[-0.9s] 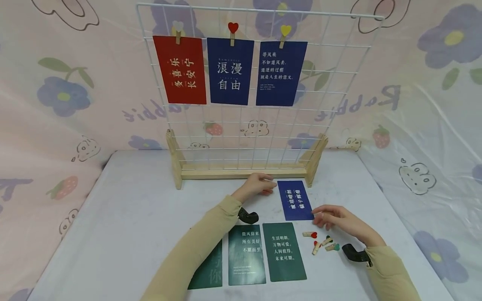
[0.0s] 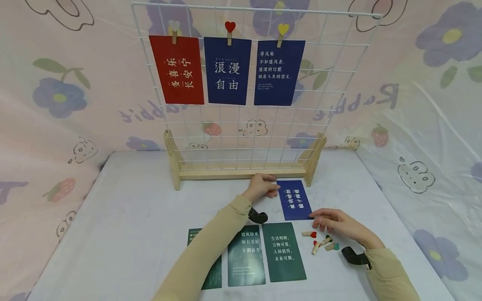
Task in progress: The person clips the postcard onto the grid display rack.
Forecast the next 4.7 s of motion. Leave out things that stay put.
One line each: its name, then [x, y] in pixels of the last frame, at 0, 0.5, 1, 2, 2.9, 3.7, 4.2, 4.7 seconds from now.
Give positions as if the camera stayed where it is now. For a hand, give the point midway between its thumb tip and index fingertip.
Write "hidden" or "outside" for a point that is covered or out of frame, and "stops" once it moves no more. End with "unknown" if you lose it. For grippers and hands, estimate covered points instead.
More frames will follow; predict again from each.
blue postcard with two lines of large white characters: [294, 200] [294, 200] [294, 200] [294, 200] [294, 200] [295, 201] [295, 187] [281, 191]
left hand: [281, 184] [282, 185] [281, 186] [282, 187] [282, 187] [283, 186] [281, 177] [269, 177]

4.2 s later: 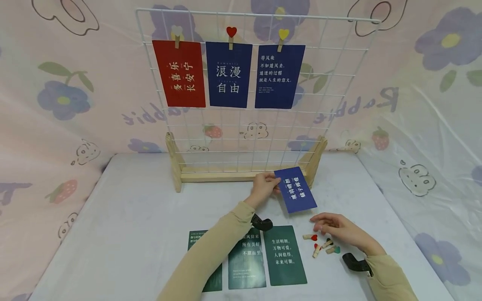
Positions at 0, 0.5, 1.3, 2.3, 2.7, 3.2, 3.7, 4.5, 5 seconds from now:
blue postcard with two lines of large white characters: [295, 190] [282, 193] [248, 195] [234, 194] [231, 193] [233, 193] [237, 193] [236, 192] [241, 188]
wooden clip with red heart: [311, 237] [311, 237] [311, 237] [311, 236] [312, 234] [312, 226] [309, 217] [302, 205] [300, 198]
left hand: [282, 179] [270, 180] [236, 183] [220, 184] [219, 183] [220, 182] [224, 181] [224, 179] [229, 174]
right hand: [318, 225] [316, 232] [316, 234] [317, 235] [319, 234] [320, 227] [316, 216] [307, 204] [304, 196]

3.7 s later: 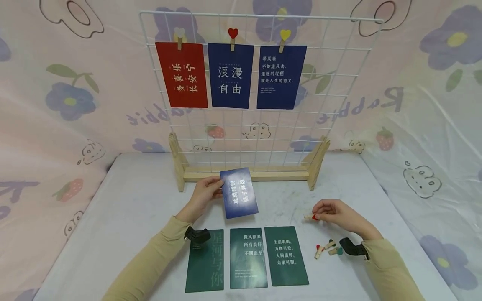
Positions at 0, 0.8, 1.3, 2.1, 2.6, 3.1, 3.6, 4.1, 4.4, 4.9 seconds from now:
blue postcard with two lines of large white characters: [239, 193] [238, 192] [243, 188] [250, 177] [257, 167] [270, 156] [279, 147] [291, 137] [298, 127] [310, 111]
wooden clip with red heart: [311, 217] [304, 206] [302, 199] [304, 176] [306, 167] [308, 154] [306, 142] [308, 128] [317, 118] [327, 102]
left hand: [226, 182] [226, 179] [231, 174] [237, 164] [245, 153] [257, 145] [269, 134] [280, 122] [288, 112] [300, 96]
right hand: [318, 217] [309, 204] [306, 197] [308, 172] [311, 162] [312, 151] [310, 137] [314, 122] [324, 112] [336, 95]

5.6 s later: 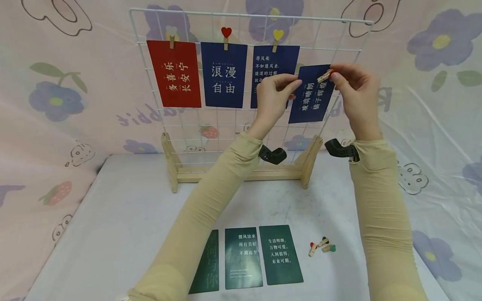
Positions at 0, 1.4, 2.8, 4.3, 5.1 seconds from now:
blue postcard with two lines of large white characters: [313, 94] [317, 81] stops
wooden clip with red heart: [325, 77] [337, 45] [329, 45] [328, 41] [328, 41]
left hand: [303, 78] [306, 63] [305, 62] [283, 83] [233, 143]
right hand: [335, 69] [349, 34] [338, 30] [335, 83] [325, 135]

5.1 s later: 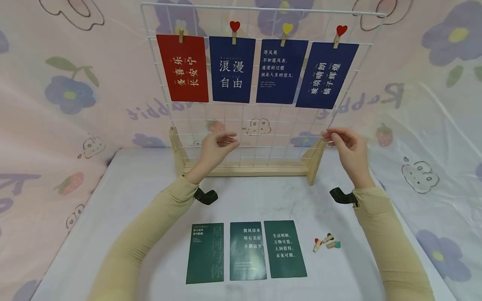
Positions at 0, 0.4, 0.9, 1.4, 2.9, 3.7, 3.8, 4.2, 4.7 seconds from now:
left hand: [239, 139] [221, 155] [203, 182] [192, 195] [191, 223] [195, 227] stops
right hand: [333, 132] [327, 155] [324, 173] [322, 184] [326, 197] [325, 200] stops

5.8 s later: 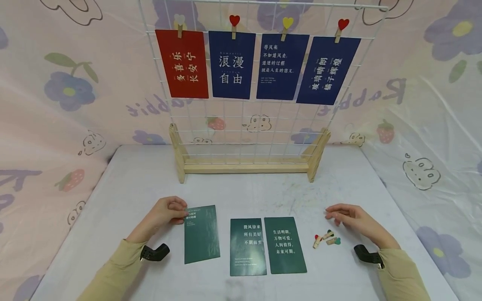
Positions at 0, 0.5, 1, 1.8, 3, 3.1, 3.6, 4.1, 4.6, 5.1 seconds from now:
green postcard with large faded characters: [202, 234] [202, 234] [202, 235] [202, 235] [203, 232] [202, 232] [204, 230] [205, 224] [210, 211] [214, 194]
wooden clip with black heart: [328, 235] [328, 235] [330, 233] [326, 229] [325, 224] [324, 222] [320, 214] [308, 202] [292, 188] [269, 179]
left hand: [188, 211] [190, 211] [190, 211] [190, 211] [192, 209] [192, 209] [193, 207] [195, 202] [198, 190] [201, 173]
right hand: [333, 214] [336, 228] [336, 234] [334, 228] [333, 225] [332, 223] [327, 213] [316, 199] [297, 186] [274, 176]

